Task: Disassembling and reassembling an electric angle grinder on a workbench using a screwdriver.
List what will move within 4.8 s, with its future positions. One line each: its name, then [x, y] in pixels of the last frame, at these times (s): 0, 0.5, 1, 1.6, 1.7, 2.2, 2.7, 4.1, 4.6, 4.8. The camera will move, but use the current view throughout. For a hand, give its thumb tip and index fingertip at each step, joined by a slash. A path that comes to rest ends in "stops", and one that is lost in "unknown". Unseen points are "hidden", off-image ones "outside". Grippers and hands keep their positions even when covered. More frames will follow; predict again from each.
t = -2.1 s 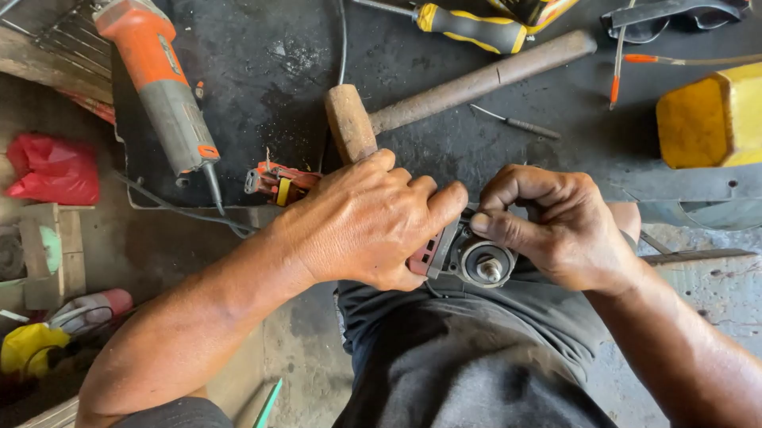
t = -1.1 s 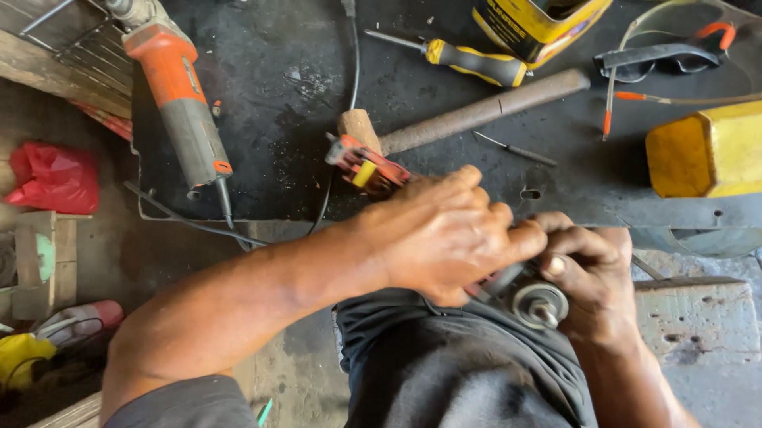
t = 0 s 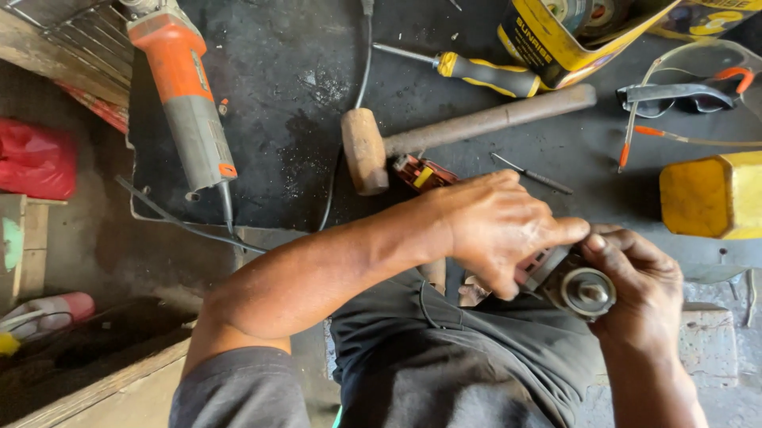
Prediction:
red angle grinder with exposed rear wiring: [502, 235] [391, 143] [393, 143] [398, 141] [400, 141] [401, 139] [404, 140] [408, 143] stops
left hand: [508, 282]/[569, 238] [397, 196]/[446, 149] [412, 221]/[457, 137] [422, 190]/[453, 147] [421, 190]/[452, 147] [417, 182]/[451, 143] [419, 190]/[451, 139] [417, 206]/[461, 139] stops
right hand: [593, 242]/[593, 253] [467, 148]/[469, 169] [466, 162]/[468, 160] [467, 157]/[472, 162] [468, 149]/[470, 162] [464, 156]/[468, 162] [470, 160]/[467, 155] [451, 210]/[450, 208] [441, 210]/[436, 203] [440, 210]/[437, 204]

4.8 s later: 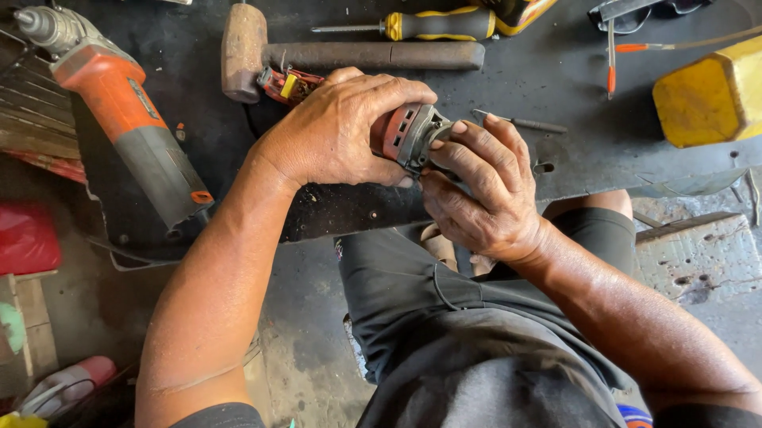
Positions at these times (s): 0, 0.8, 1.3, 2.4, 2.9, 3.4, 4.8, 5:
left hand: [407, 184]/[432, 104] [408, 182]/[431, 101] [421, 168]/[414, 118] [427, 162]/[423, 162] [419, 163]/[424, 160] [412, 184]/[422, 159] [495, 203]/[495, 179] [491, 202]/[495, 185]
right hand: [429, 183]/[425, 177] [427, 171]/[423, 169] [425, 167]/[420, 161] [440, 197]/[435, 174] [480, 160]/[488, 116] [435, 170]/[436, 173] [506, 211]/[578, 129] [509, 221]/[577, 130]

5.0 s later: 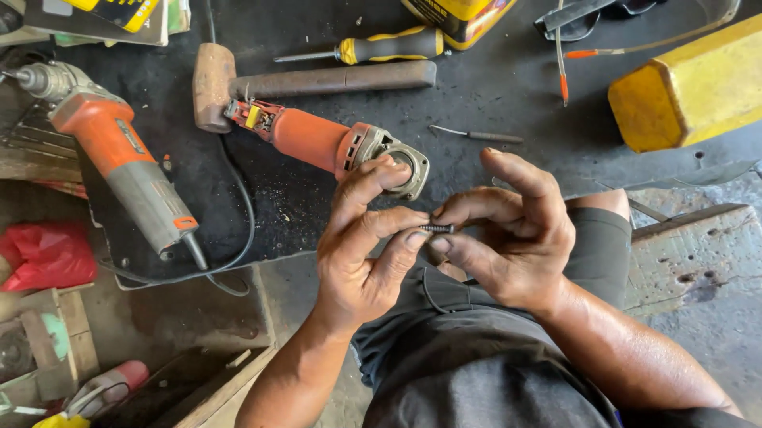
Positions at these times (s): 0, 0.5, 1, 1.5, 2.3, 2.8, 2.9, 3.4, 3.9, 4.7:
orange and gray corded angle grinder: [123, 156] [123, 156] [123, 156] [127, 156] [93, 226] [221, 288] [225, 291] [238, 312] [245, 316] [259, 283]
long dark screw: [438, 228] [399, 239] hidden hidden [499, 185] hidden hidden hidden hidden hidden
left hand: [413, 233]/[422, 214] [382, 241]/[395, 230] [309, 241]/[302, 266] [135, 161]/[105, 154] [148, 239]/[34, 213] [246, 291]/[178, 274] [256, 288]/[184, 272] [251, 301]/[204, 301] [253, 292]/[232, 299] [251, 278]/[266, 259]
right hand: [441, 247]/[492, 161] [414, 258]/[447, 165] [473, 193]/[486, 177] [559, 203]/[579, 199] [526, 170]/[518, 182] [411, 274]/[406, 278] [398, 266]/[387, 277] [353, 318]/[317, 284] [367, 348]/[330, 273] [376, 281]/[336, 251]

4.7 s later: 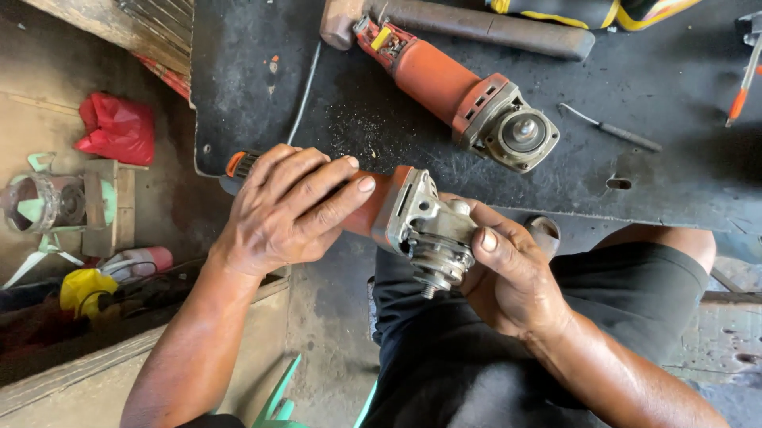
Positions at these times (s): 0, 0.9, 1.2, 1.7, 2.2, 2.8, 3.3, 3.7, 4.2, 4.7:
orange and gray corded angle grinder: [355, 204] [329, 185] [297, 205] [282, 216] [306, 207] [326, 157] [305, 118] [285, 122] [287, 115] [295, 113]
long dark screw: hidden hidden hidden hidden hidden hidden hidden [458, 218] [593, 190] [563, 188]
left hand: [341, 199]/[368, 183] [307, 185]/[335, 164] [312, 221]/[291, 193] [298, 226]/[283, 209] [328, 212]/[332, 219] [328, 167]/[350, 164] [287, 132]/[340, 107] [262, 131]/[310, 98] [260, 127]/[311, 94] [258, 120]/[313, 86]
right hand: [483, 239]/[430, 201] [430, 254]/[407, 204] [391, 302]/[387, 217] [372, 327]/[373, 229] [417, 294]/[399, 222] [437, 228]/[417, 187] [407, 192]/[407, 150] [450, 223]/[447, 206] [578, 184]/[588, 185] [553, 187]/[556, 180]

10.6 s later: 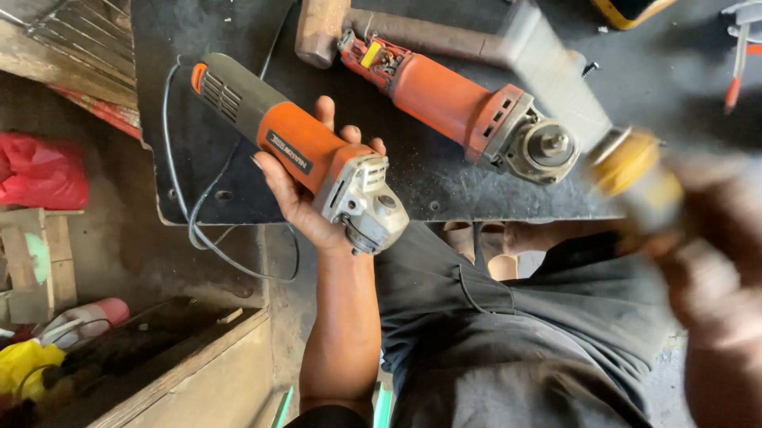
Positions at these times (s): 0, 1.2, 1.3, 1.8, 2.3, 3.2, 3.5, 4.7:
yellow and gray screwdriver: [637, 178] [473, 247] [473, 246] [492, 252] [501, 240] [500, 242] [503, 229] [505, 216]
left hand: [261, 163]/[298, 111] [273, 157]/[310, 115] [274, 156]/[309, 115] [296, 156]/[330, 122] stops
right hand: [663, 215]/[663, 191] [501, 272]/[489, 242] [501, 274]/[494, 239] [523, 260]/[490, 232] [528, 257]/[504, 230] [529, 235]/[516, 264] [516, 251]/[517, 223] [508, 241]/[513, 206]

